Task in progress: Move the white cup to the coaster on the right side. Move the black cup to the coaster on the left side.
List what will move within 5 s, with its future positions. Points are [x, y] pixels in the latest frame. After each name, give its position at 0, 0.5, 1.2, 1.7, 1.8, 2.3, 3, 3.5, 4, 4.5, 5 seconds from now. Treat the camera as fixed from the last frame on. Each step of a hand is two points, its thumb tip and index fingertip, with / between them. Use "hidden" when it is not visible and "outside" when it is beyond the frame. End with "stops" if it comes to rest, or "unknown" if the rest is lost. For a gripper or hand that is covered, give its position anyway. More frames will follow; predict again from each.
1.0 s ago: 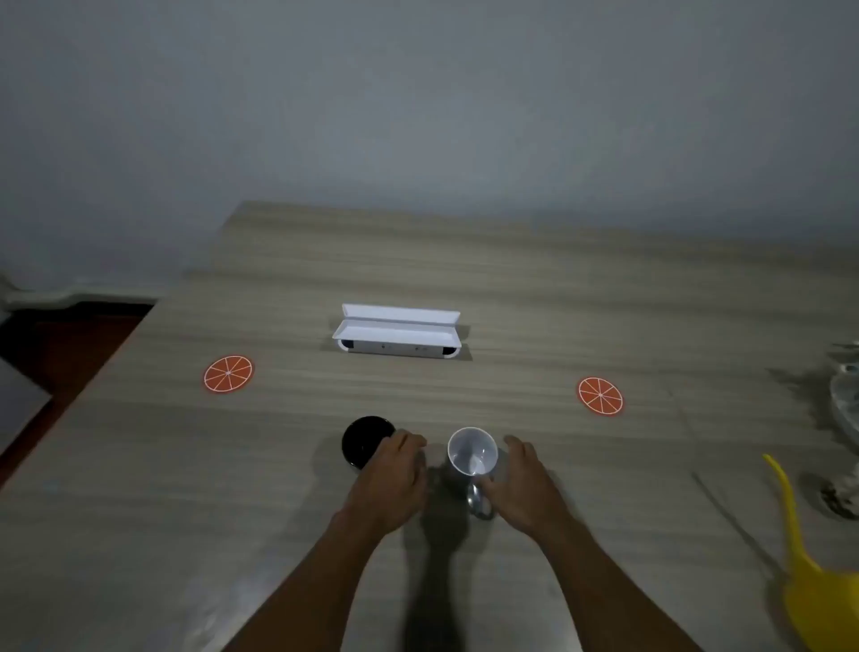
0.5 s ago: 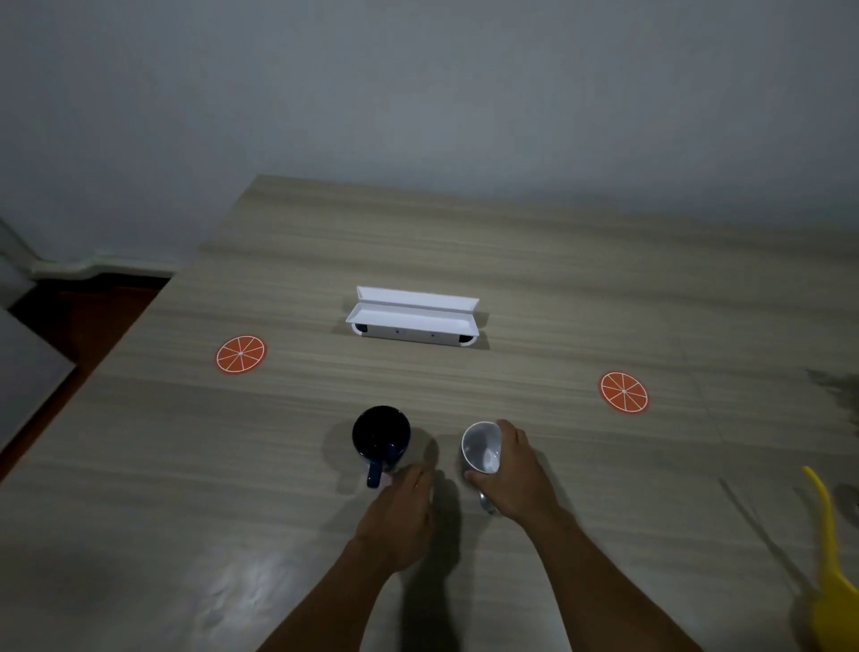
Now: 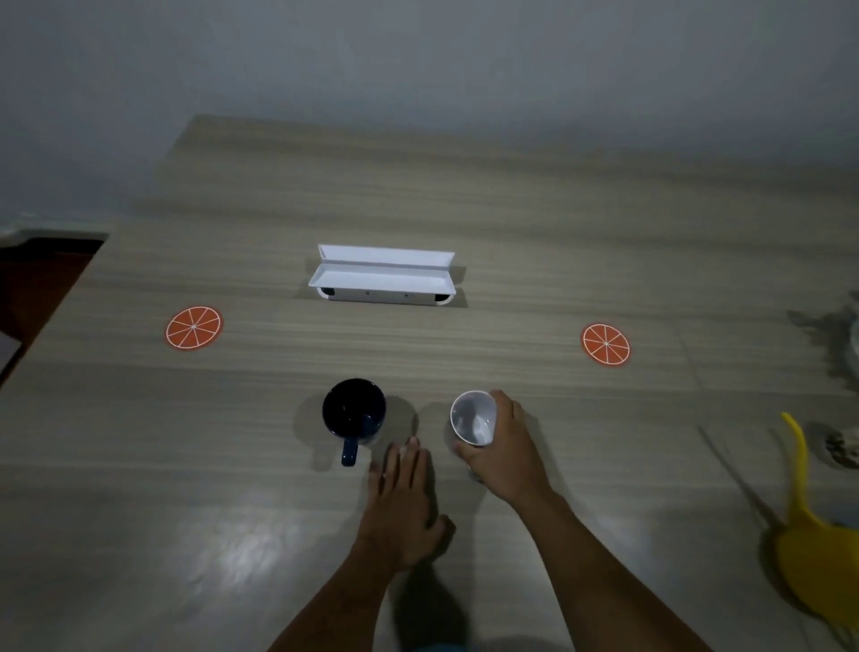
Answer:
white cup: [474, 422] [526, 410] [574, 361] [618, 319] [622, 316] [624, 324] [627, 331] stops
left hand: [454, 512]/[422, 443] [481, 462]/[472, 409] [518, 391]/[509, 356] [518, 388]/[507, 358] [518, 388]/[507, 358] [517, 387]/[507, 358] [517, 390]/[507, 359] [515, 389]/[505, 358] [464, 470]/[460, 433] [338, 510]/[328, 466] [282, 484]/[266, 438]
right hand: [449, 445]/[484, 394] [498, 422]/[541, 388] [544, 365]/[589, 340] [594, 320]/[638, 298] [599, 314]/[639, 297] [601, 325]/[641, 306] [605, 331]/[653, 311] [602, 343]/[661, 329] [542, 444]/[557, 427] [411, 484]/[435, 449] [331, 447]/[337, 456]

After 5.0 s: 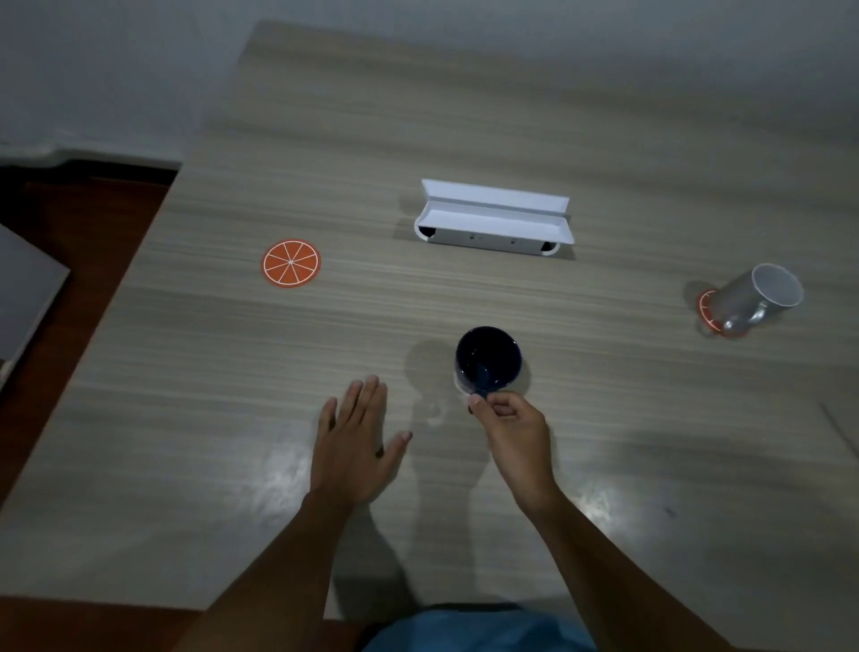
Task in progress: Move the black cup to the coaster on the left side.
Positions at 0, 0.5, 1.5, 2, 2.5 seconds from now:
black cup: [487, 362] [474, 344] [302, 233] [280, 231] [277, 229]
left hand: [405, 430]/[381, 382] [358, 406]/[336, 360] [361, 404]/[328, 354] stops
right hand: [473, 398]/[476, 406] [464, 376]/[446, 393] [311, 266]/[298, 280] [286, 262]/[272, 270] [275, 260]/[259, 268]

